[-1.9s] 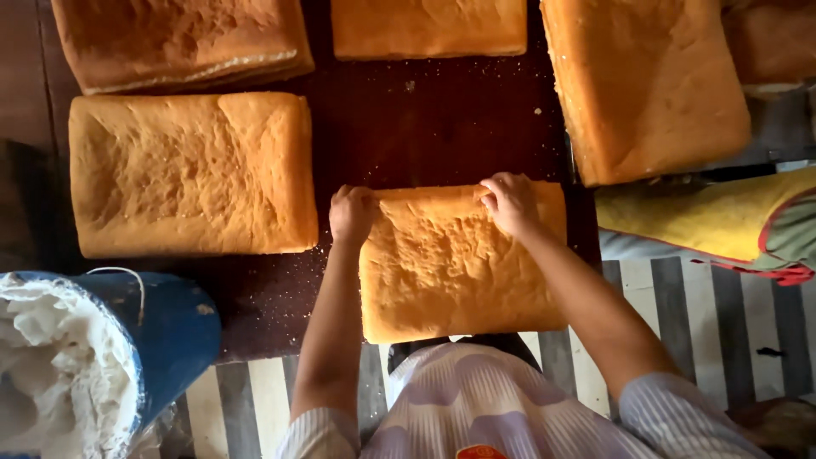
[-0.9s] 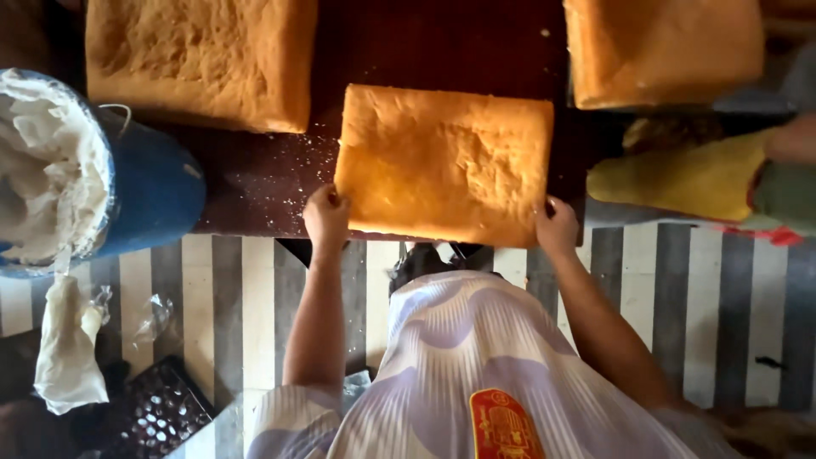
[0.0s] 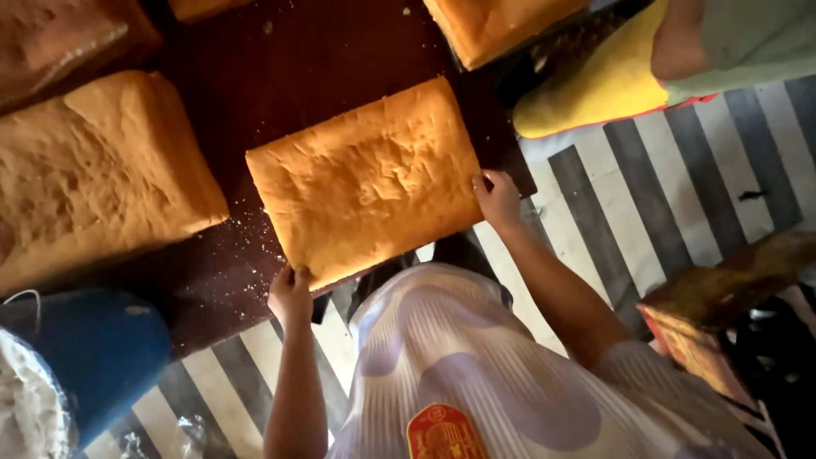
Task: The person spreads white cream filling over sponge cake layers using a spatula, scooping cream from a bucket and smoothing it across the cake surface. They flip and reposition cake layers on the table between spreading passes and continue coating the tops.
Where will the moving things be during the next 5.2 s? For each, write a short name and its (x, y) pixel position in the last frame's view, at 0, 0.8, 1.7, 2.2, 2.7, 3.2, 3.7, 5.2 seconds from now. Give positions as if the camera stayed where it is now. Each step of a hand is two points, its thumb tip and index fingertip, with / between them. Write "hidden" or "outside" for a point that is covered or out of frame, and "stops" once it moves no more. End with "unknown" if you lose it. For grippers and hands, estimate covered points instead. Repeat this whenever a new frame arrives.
thick sponge cake slab: (367, 181) (368, 185) (383, 188) (383, 182) (381, 208) stops
thin golden sponge cake layer: (207, 8) (207, 8) (207, 8) (207, 8) outside outside outside (357, 172)
left hand: (299, 265)/(300, 267) (309, 274)/(300, 277) (304, 247)/(287, 246) (291, 226)/(281, 221) (210, 27)/(188, 27) outside (161, 97)/(165, 98) (314, 257)/(287, 245)
right hand: (474, 175)/(484, 168) (473, 186)/(473, 184) (448, 129)/(463, 122) (439, 108)/(458, 92) outside outside (399, 19)/(405, 9) (452, 148)/(471, 133)

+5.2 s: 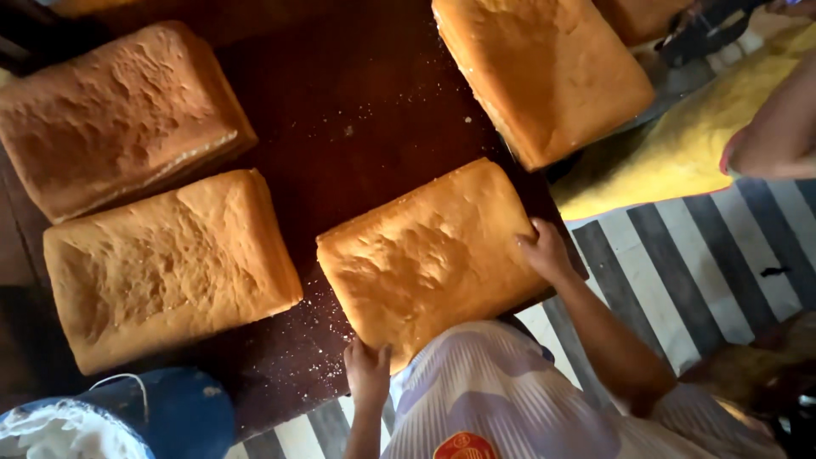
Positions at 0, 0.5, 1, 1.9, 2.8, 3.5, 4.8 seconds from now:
thick sponge cake slab: (438, 285) (438, 285) (438, 285) (419, 252) (416, 245) (425, 249) (428, 246)
thin golden sponge cake layer: (431, 261) (432, 257) (399, 196) (334, 81) stops
left hand: (389, 344)/(360, 330) (381, 334)/(362, 325) (314, 225)/(310, 230) (352, 278)/(335, 268) (350, 291)/(333, 276) unknown
right hand: (516, 235)/(532, 220) (511, 235)/(529, 215) (478, 131)/(494, 84) (519, 206)/(526, 205) (526, 227)/(529, 218) (521, 244)/(518, 231) (394, 322)/(369, 297)

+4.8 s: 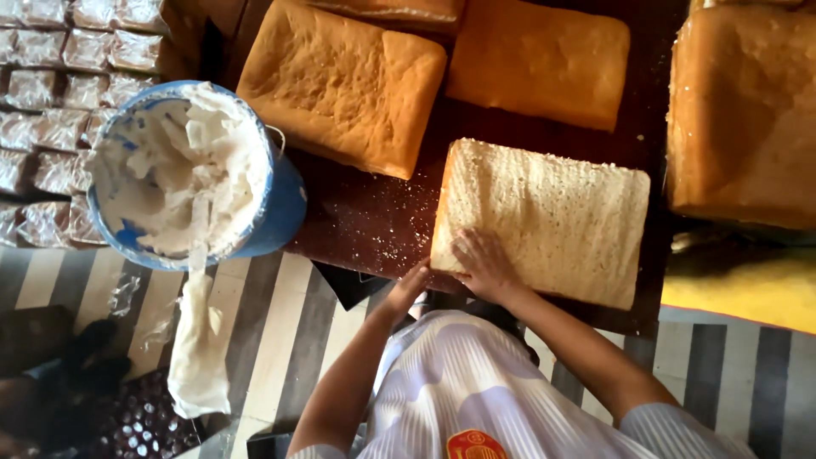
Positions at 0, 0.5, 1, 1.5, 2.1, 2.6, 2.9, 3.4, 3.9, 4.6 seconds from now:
long spatula with cloth-wrapped handle: (198, 252) (198, 252) (211, 258) (140, 252) (37, 187) (97, 116) (217, 94) (52, 70) (99, 211) (144, 234)
left hand: (423, 268)/(428, 259) (395, 290)/(388, 264) (224, 303)/(211, 286) (82, 307)/(88, 298) outside (34, 114)/(44, 113) (134, 57)/(130, 63) outside (51, 248)/(41, 252) (140, 232)/(140, 232)
right hand: (450, 276)/(449, 241) (454, 270)/(455, 229) (457, 257)/(464, 225) (465, 258)/(471, 230) (474, 259)/(482, 236) (480, 270)/(486, 246) (488, 280)/(498, 259) (489, 279)/(499, 259) (485, 256)/(486, 236) (492, 268)/(495, 248)

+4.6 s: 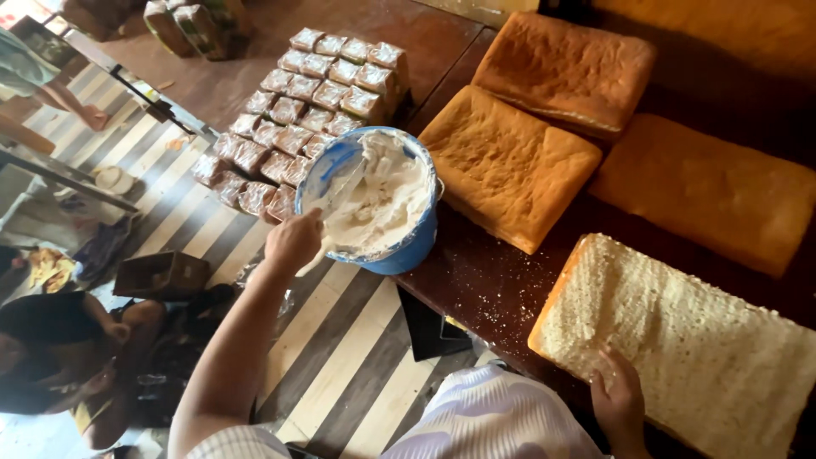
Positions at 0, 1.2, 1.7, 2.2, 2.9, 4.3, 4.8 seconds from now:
long spatula with cloth-wrapped handle: (319, 223) (331, 231) (405, 205) (381, 208) (582, 358) (381, 205) (475, 251)
left hand: (319, 220)/(317, 220) (326, 232)/(324, 235) (407, 220)/(414, 220) (375, 248)/(386, 238) (519, 375)/(552, 364) (387, 218)/(382, 208) (460, 327)/(460, 298)
right hand: (595, 371)/(604, 351) (590, 370)/(594, 351) (591, 371)/(598, 353) (594, 370)/(601, 351) outside/(692, 446) outside outside/(695, 457)

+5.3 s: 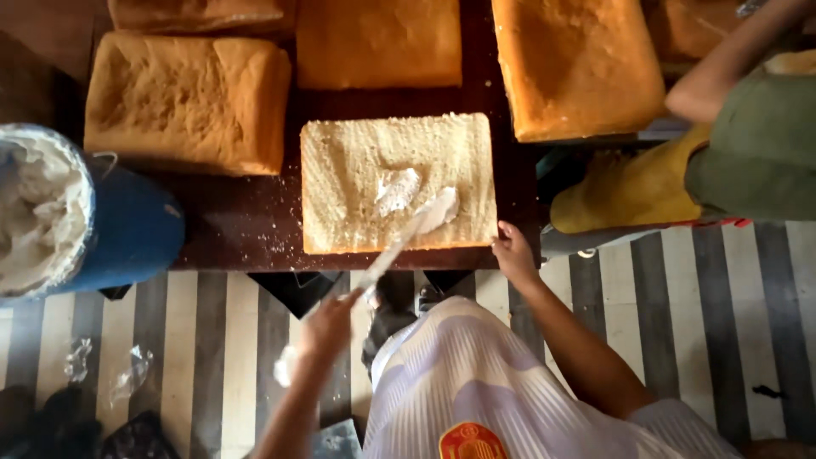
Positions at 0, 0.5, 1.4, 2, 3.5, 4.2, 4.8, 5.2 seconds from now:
long spatula with cloth-wrapped handle: (395, 249) (398, 221) (367, 218) (333, 192) (414, 217) (431, 217) (474, 244) (417, 238)
left hand: (345, 311)/(362, 289) (382, 270)/(384, 254) (357, 263)/(366, 261) (347, 233)/(337, 216) (424, 269)/(415, 249) (428, 274)/(423, 253) (456, 300)/(456, 276) (407, 293)/(402, 273)
right hand: (492, 238)/(499, 223) (498, 224)/(489, 216) (529, 215)/(496, 210) (511, 219)/(498, 214) (522, 220)/(507, 213) (526, 216)/(511, 211) (533, 212)/(509, 212) (522, 215)/(506, 208)

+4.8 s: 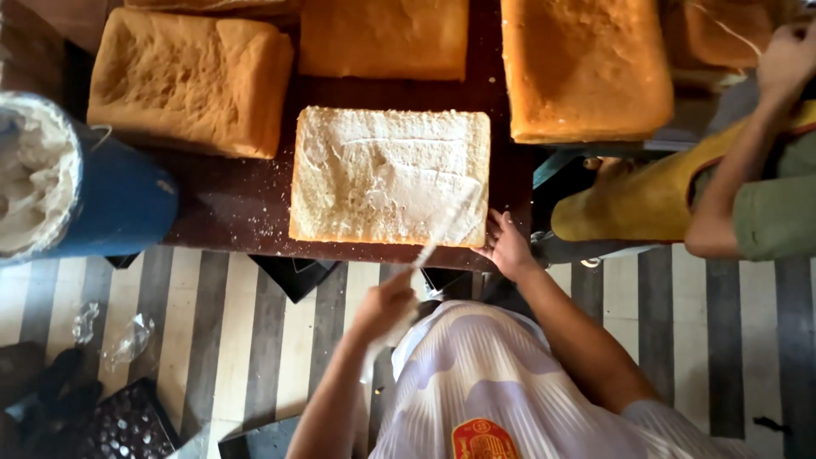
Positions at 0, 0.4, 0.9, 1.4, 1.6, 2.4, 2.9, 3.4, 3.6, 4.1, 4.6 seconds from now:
long spatula with cloth-wrapped handle: (436, 238) (385, 229) (416, 244) (272, 246) (338, 229) (282, 237) (285, 252) (280, 245) (311, 228) (268, 190) (367, 245)
left hand: (412, 294)/(415, 270) (369, 283)/(368, 264) (388, 303)/(391, 283) (268, 310)/(274, 282) (304, 294)/(318, 262) (277, 271)/(281, 243) (278, 316)/(276, 293) (285, 304)/(278, 282) (281, 285)/(295, 255) (256, 241)/(259, 217) (339, 301)/(347, 285)
right hand: (506, 212)/(484, 211) (494, 214)/(480, 206) (503, 206)/(477, 205) (495, 204)/(474, 203) (493, 206)/(474, 205) (490, 208)/(473, 207) (486, 206)/(471, 206) (486, 206)/(473, 207) (484, 204)/(475, 203) (483, 206)/(469, 205) (483, 211)/(471, 208)

